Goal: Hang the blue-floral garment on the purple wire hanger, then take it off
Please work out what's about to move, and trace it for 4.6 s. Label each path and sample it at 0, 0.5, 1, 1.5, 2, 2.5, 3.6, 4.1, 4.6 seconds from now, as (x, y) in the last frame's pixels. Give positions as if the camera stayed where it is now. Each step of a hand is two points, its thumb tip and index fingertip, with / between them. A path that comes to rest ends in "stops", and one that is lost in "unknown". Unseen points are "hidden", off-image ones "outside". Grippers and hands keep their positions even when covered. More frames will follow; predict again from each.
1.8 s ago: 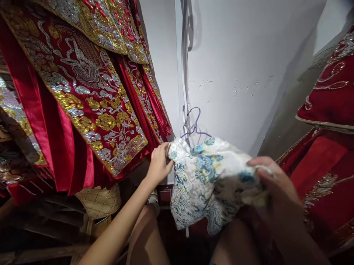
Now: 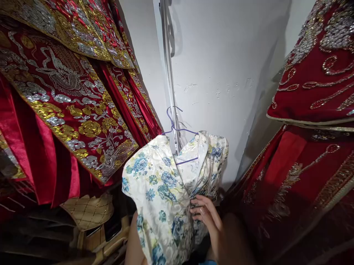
blue-floral white garment: (169, 195) (164, 192) (178, 179) (180, 175) (177, 175) (173, 174) (173, 177) (172, 179) (172, 183)
right hand: (203, 205)/(195, 199) (181, 201)/(183, 216) (177, 216)/(179, 233) (180, 216)/(180, 228) (184, 213)/(185, 225) (181, 208)/(187, 215) (174, 142)/(173, 146) (173, 150)/(176, 156) (183, 189)/(184, 196)

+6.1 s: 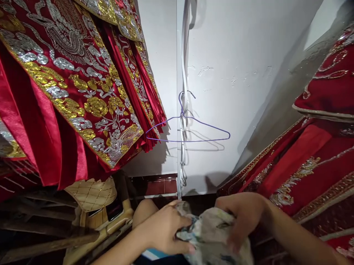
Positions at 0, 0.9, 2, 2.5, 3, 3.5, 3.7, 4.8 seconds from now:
blue-floral white garment: (213, 236) (212, 184) (200, 159) (191, 167) (147, 219) (175, 156) (175, 152) (176, 165)
purple wire hanger: (186, 127) (186, 127) (186, 127) (185, 113) (117, 154) (204, 108) (196, 109) (190, 125)
left hand: (194, 251)/(185, 240) (187, 187)/(181, 191) (154, 138)/(154, 136) (163, 126)/(159, 133) (151, 116)/(160, 135) (153, 134)/(159, 134) (156, 154)/(157, 152) (175, 189)/(162, 183)
right hand: (238, 254)/(231, 247) (242, 135)/(244, 137) (211, 121)/(207, 122) (218, 117)/(232, 124) (183, 174)/(168, 149) (212, 142)/(220, 126) (211, 140)/(214, 122) (195, 188)/(194, 199)

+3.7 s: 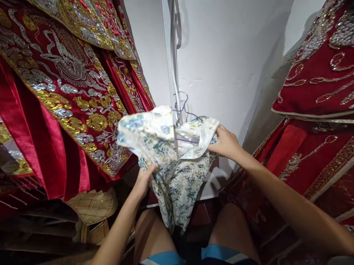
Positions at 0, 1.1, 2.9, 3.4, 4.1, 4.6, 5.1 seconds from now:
blue-floral white garment: (173, 158) (175, 170) (190, 171) (187, 198) (206, 226) (179, 187) (181, 183)
purple wire hanger: (185, 119) (181, 134) stops
left hand: (155, 162)/(156, 159) (175, 194)/(161, 189) (152, 165)/(154, 167) (221, 201)/(227, 204) (194, 188)/(188, 201) (165, 192)/(155, 198) (157, 168)/(148, 171)
right hand: (205, 144)/(206, 127) (194, 191)/(194, 203) (195, 186)/(197, 197) (206, 179)/(200, 187) (210, 211)/(207, 211) (196, 149)/(189, 137) (209, 150)/(208, 153)

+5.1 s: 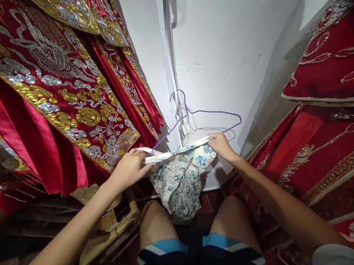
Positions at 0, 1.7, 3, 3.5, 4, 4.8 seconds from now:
blue-floral white garment: (180, 177) (189, 170) hidden (170, 172) (172, 169) (176, 158)
purple wire hanger: (195, 124) (195, 124) hidden hidden (178, 129) (178, 129)
left hand: (155, 162)/(146, 165) (159, 126)/(158, 130) unknown
right hand: (209, 143)/(209, 146) (232, 127)/(214, 131) (198, 190)/(188, 185) (202, 184)/(198, 188) (190, 184)/(192, 196) (179, 182)/(181, 191)

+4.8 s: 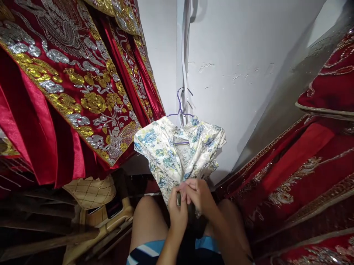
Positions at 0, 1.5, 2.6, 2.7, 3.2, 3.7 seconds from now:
blue-floral white garment: (178, 156) (189, 172) (185, 185) (179, 183) (184, 173) (184, 175)
left hand: (183, 192)/(185, 191) (162, 172)/(163, 173) (165, 183)/(151, 181) (159, 181)/(146, 182) (151, 143)/(149, 144) (155, 136)/(156, 139)
right hand: (180, 181)/(182, 191) (196, 191)/(203, 201) (201, 151)/(191, 140) (200, 149)/(190, 139) (209, 146)/(207, 147) (205, 145)/(210, 148)

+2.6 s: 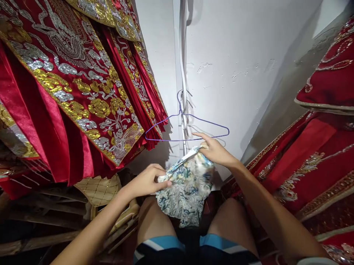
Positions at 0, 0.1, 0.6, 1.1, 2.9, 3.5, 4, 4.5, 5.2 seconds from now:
blue-floral white garment: (187, 183) (181, 181) (186, 172) (186, 173) (186, 183) (179, 180) (191, 170) (185, 158) (181, 165)
purple wire hanger: (186, 126) (186, 126) (186, 126) (186, 126) hidden (184, 143) (189, 122) stops
left hand: (167, 180)/(155, 179) (162, 179)/(150, 180) (154, 143)/(152, 145) (157, 136)/(158, 139) unknown
right hand: (202, 149)/(192, 139) (201, 147)/(191, 139) (210, 144)/(208, 146) (206, 144)/(210, 147) (210, 160)/(181, 165) (244, 136)/(241, 138) (244, 140)/(242, 138) (197, 176)/(196, 188) (190, 177)/(192, 188)

